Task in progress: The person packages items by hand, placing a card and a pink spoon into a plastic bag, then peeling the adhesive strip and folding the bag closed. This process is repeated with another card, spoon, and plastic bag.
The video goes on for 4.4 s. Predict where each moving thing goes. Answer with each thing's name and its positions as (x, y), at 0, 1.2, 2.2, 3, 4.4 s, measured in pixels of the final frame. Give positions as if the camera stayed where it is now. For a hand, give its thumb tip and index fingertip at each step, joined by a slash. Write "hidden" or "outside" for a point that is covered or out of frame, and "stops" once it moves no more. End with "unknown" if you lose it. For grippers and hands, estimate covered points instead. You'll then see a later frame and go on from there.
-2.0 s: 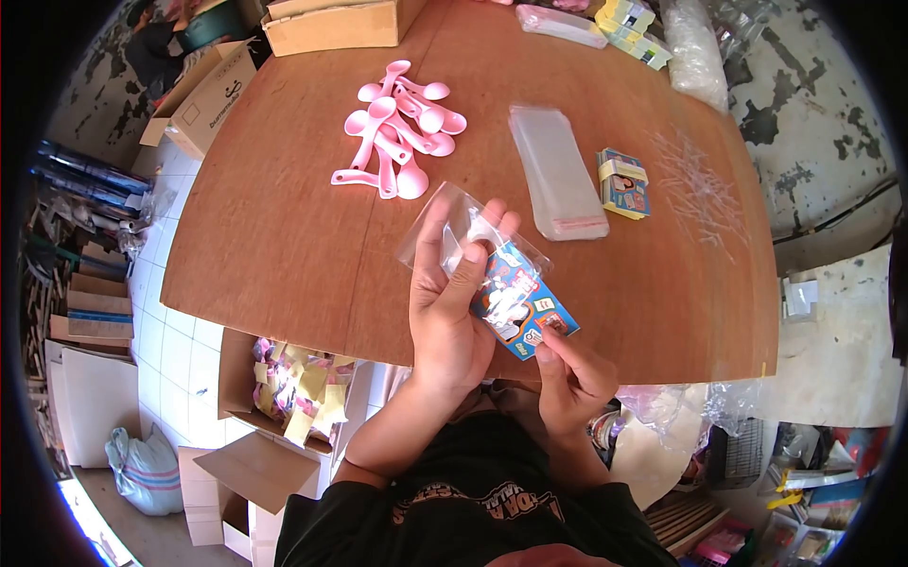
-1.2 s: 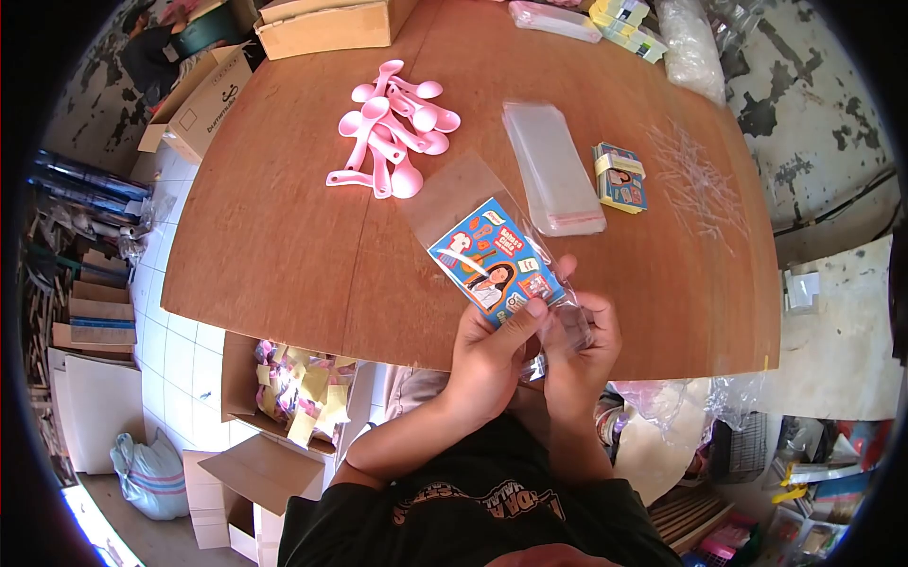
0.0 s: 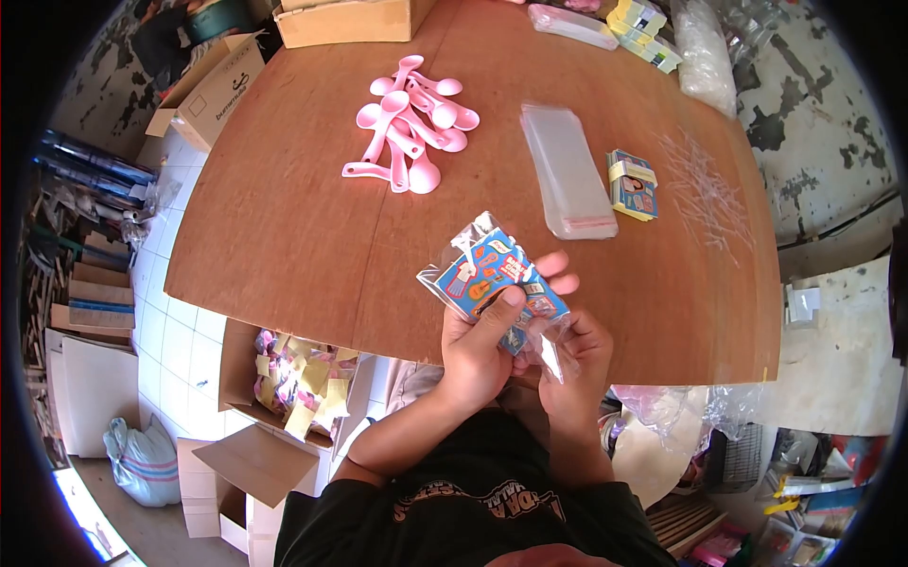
blue printed card with yellow back: (497, 283) (412, 264) (404, 277) (394, 273) (439, 248)
clear plastic bag: (511, 298) (454, 306) (443, 312) (436, 309) (490, 286)
pink plastic spoon: (434, 105) (434, 105) (422, 97) (491, 211) (491, 327)
left hand: (512, 288)/(507, 238) (419, 265)/(423, 215) (414, 283)/(413, 232) (404, 277)/(407, 228) (416, 225)/(455, 213)
right hand: (538, 323)/(542, 331) (643, 209)/(641, 189) (440, 121)/(435, 107) (537, 207)/(513, 191) (545, 346)/(550, 347)

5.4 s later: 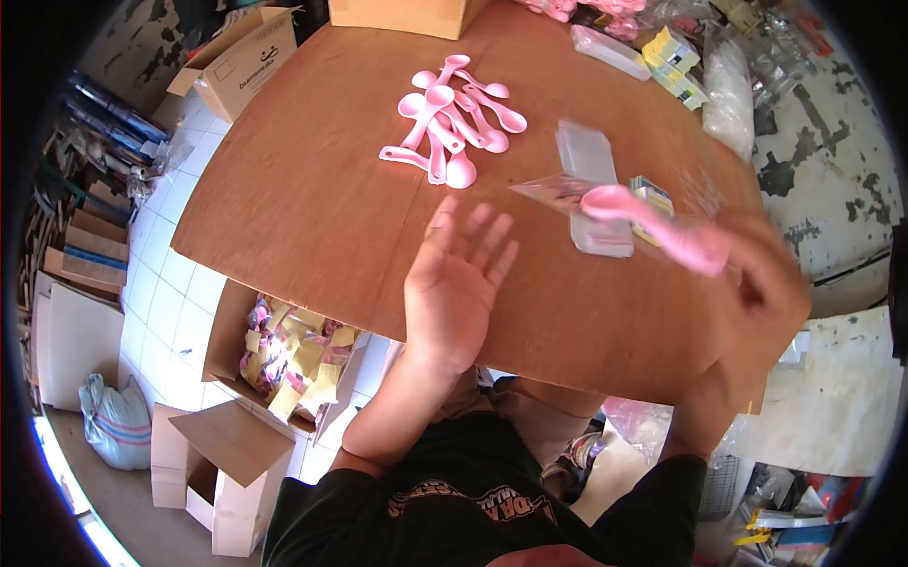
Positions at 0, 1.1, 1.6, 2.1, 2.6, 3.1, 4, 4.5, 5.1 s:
blue printed card with yellow back: (553, 194) (579, 358) (607, 371) (588, 300) (603, 291) (609, 297) (554, 337) (547, 345) (542, 346)
clear plastic bag: (624, 217) (608, 309) (642, 334) (599, 259) (600, 262) (616, 269) (566, 303) (556, 324) (551, 324)
pink plastic spoon: (653, 227) (601, 318) (634, 345) (591, 282) (613, 268) (624, 279) (574, 295) (568, 301) (565, 304)
thin clear adhesive backing strip: hidden hidden (699, 306) (713, 201) hidden hidden hidden hidden hidden
left hand: (438, 218)/(466, 199) (612, 273)/(620, 251) (611, 324)/(648, 283) (573, 248)/(569, 192) (595, 243)/(600, 196) (615, 296)/(613, 194) (564, 268)/(568, 256) (540, 283)/(552, 273) (535, 301)/(552, 286)
right hand: (685, 261)/(695, 235) (654, 277)/(659, 257) (686, 294)/(698, 284) (718, 203)/(716, 197) (697, 228)/(702, 195) (653, 273)/(650, 260) (599, 283)/(592, 267) (602, 302)/(593, 294) (586, 320)/(583, 301)

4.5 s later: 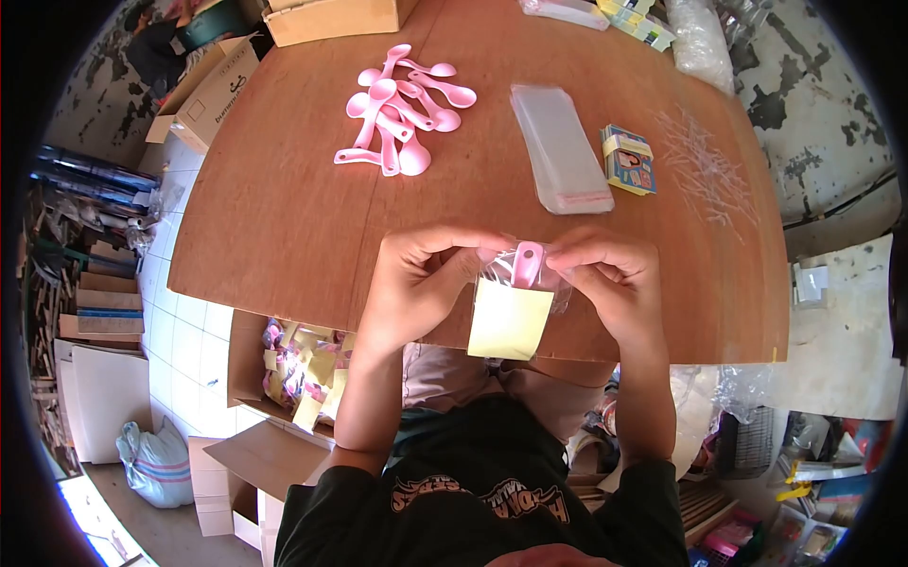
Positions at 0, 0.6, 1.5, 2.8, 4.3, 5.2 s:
clear plastic bag: hidden hidden (555, 146) (393, 228) (436, 225) (453, 213)
blue printed card with yellow back: hidden hidden hidden (628, 162) (478, 252) (467, 225)
left hand: (490, 255)/(501, 242) (486, 274)/(498, 255) (402, 421)/(415, 394) (372, 219)/(370, 184) (448, 225)/(417, 181) (512, 288)/(515, 236)
right hand: (565, 264)/(551, 256) (550, 286)/(540, 265) (585, 186)/(591, 185) (644, 188)/(642, 169) (516, 298)/(516, 283) (513, 275)/(545, 229)

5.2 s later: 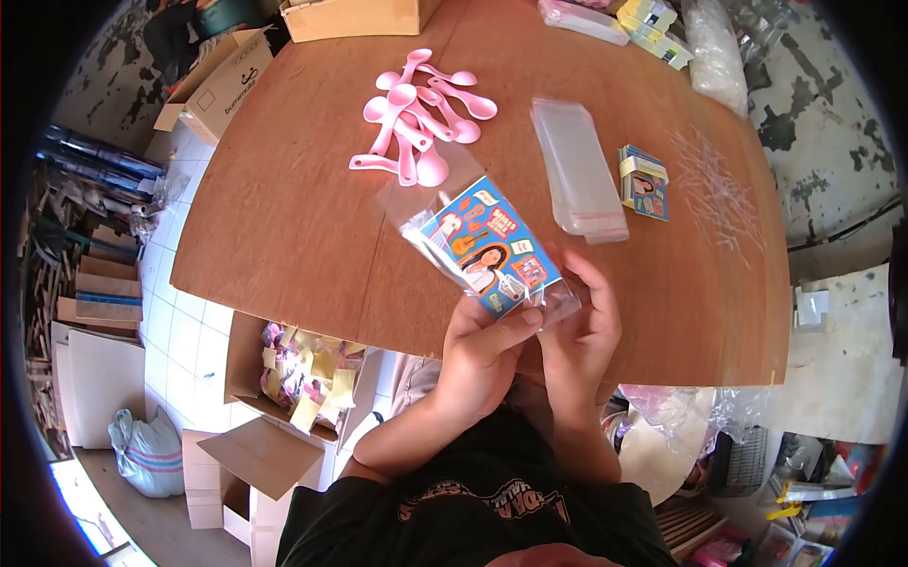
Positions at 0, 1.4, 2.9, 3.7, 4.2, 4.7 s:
clear plastic bag: (475, 234) (461, 291) (378, 294) (426, 258) (428, 255) (416, 263)
blue printed card with yellow back: (490, 247) (465, 288) (330, 262) (388, 225) (389, 235) (359, 223)
pink plastic spoon: (467, 99) (467, 99) (446, 89) (541, 282) (498, 314) (510, 305)
left hand: (533, 314)/(536, 260) (441, 257)/(442, 204) (340, 257)/(346, 221) (354, 201)/(395, 185) (363, 209)/(404, 192) (332, 202)/(367, 178)
right hand: (533, 300)/(568, 256) (513, 314)/(518, 322) (459, 95)/(461, 83) (593, 298)/(603, 272) (566, 364)/(566, 371) (533, 329)/(519, 313)

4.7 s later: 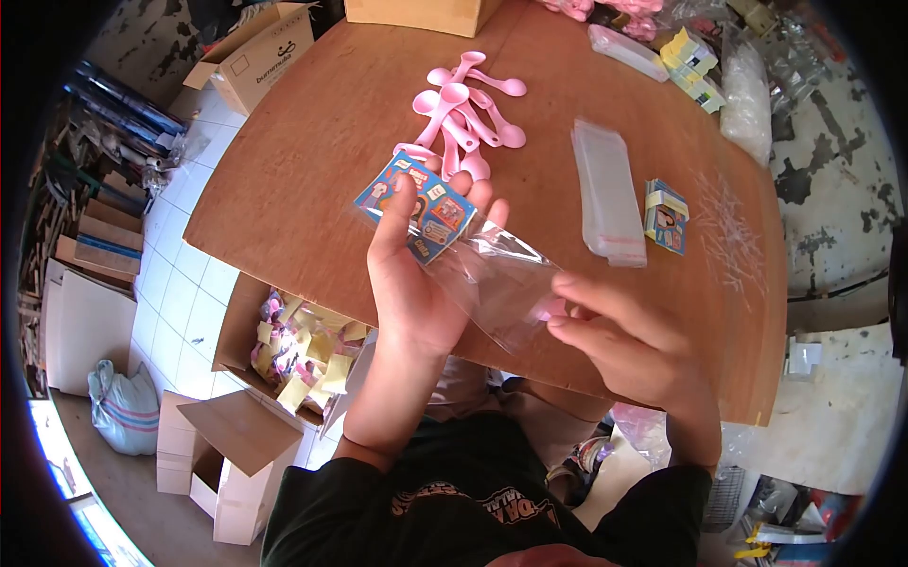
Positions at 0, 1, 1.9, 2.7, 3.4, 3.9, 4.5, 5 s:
clear plastic bag: (465, 255) (442, 254) (443, 253) (494, 282) (637, 195) (656, 279) (631, 303) (633, 317)
blue printed card with yellow back: (416, 207) (404, 214) (405, 210) (457, 228) (595, 213) hidden hidden hidden
pink plastic spoon: (550, 308) (520, 287) (539, 294) (506, 291) (647, 188) (634, 301) hidden hidden
left hand: (393, 181)/(430, 165) (399, 187)/(433, 174) (383, 172)/(417, 170) (435, 200)/(492, 199) (464, 240)/(477, 189) (651, 305)/(638, 211) (617, 276)/(628, 255) (612, 308)/(637, 284)
right hand: (568, 333)/(561, 316) (552, 332)/(544, 317) (588, 363)/(581, 347) (565, 345)/(557, 348) (705, 166)/(696, 129) (700, 226)/(701, 197) (665, 265)/(673, 253) (665, 292)/(678, 275)

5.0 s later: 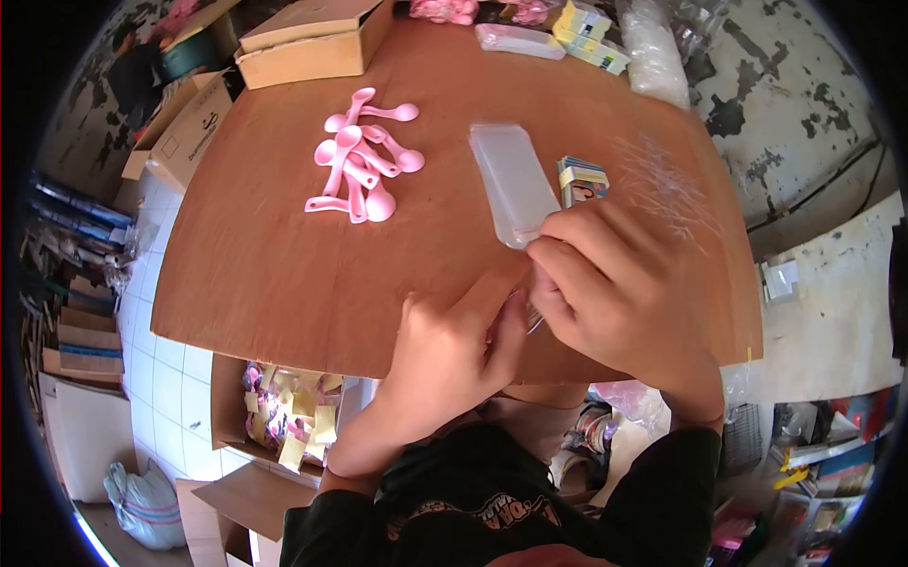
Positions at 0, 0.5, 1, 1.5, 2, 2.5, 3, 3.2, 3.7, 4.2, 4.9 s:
clear plastic bag: (528, 305) (463, 288) (421, 285) (440, 264) (463, 258) (499, 283) (484, 288) (479, 297) (482, 307) (481, 306) (461, 347)
blue printed card with yellow back: hidden (470, 346) (435, 339) (458, 312) (481, 287) (479, 311) (473, 325) (473, 329) (479, 327) (478, 325) (460, 368)
pink plastic spoon: hidden (453, 304) (422, 313) (433, 284) (484, 259) (513, 286) (499, 286) (495, 285) (496, 284) (496, 283) (479, 324)
thin clear adhesive backing strip: (531, 244) (641, 159) (604, 145) hidden hidden hidden hidden hidden hidden hidden hidden
left hand: (507, 301)/(524, 272) (425, 274)/(419, 237) (396, 288)/(373, 244) (413, 259)/(402, 238) (456, 285)/(414, 227) (516, 311)/(508, 244) (463, 269)/(468, 247) (458, 264)/(466, 254) (450, 273)/(458, 258) (439, 281)/(459, 271) (450, 370)/(443, 306)
right hand: (558, 270)/(558, 251) (657, 146)/(650, 149) (608, 143)/(603, 140) (642, 110)/(633, 97) (515, 231)/(511, 219) (544, 262)/(539, 243) (519, 272)/(511, 263) (519, 272)/(509, 258) (525, 278)/(510, 275) (532, 283)/(513, 275) (494, 341)/(494, 309)

